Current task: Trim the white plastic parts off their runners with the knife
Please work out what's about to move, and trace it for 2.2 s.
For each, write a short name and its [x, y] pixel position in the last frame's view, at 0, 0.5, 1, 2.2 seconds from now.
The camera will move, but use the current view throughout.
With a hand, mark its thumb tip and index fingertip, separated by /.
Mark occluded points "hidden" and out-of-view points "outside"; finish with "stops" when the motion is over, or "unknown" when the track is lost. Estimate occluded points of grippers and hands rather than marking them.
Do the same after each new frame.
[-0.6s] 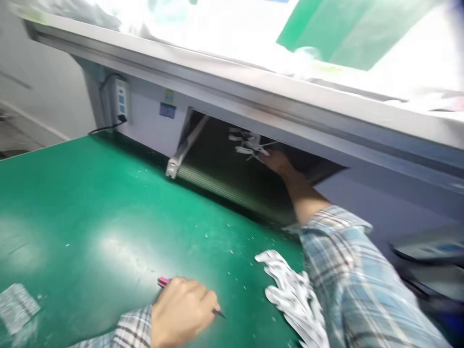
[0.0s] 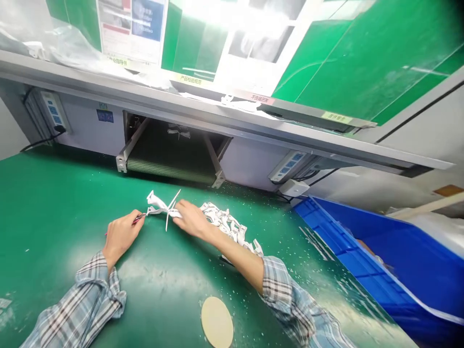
pink-handled knife: [136, 219] [126, 218] [211, 263] [209, 256]
white plastic parts on cross-shaped runner: [164, 206] [165, 215] stops
white plastic parts on runner: hidden [173, 232] [240, 275] [229, 275]
left hand: [142, 217]/[141, 220] [133, 216]/[131, 218] [236, 247]/[228, 240] [229, 249]/[221, 253]
right hand: [174, 215]/[176, 210] [191, 242]/[180, 238] [243, 285]/[229, 303] [235, 286]/[217, 297]

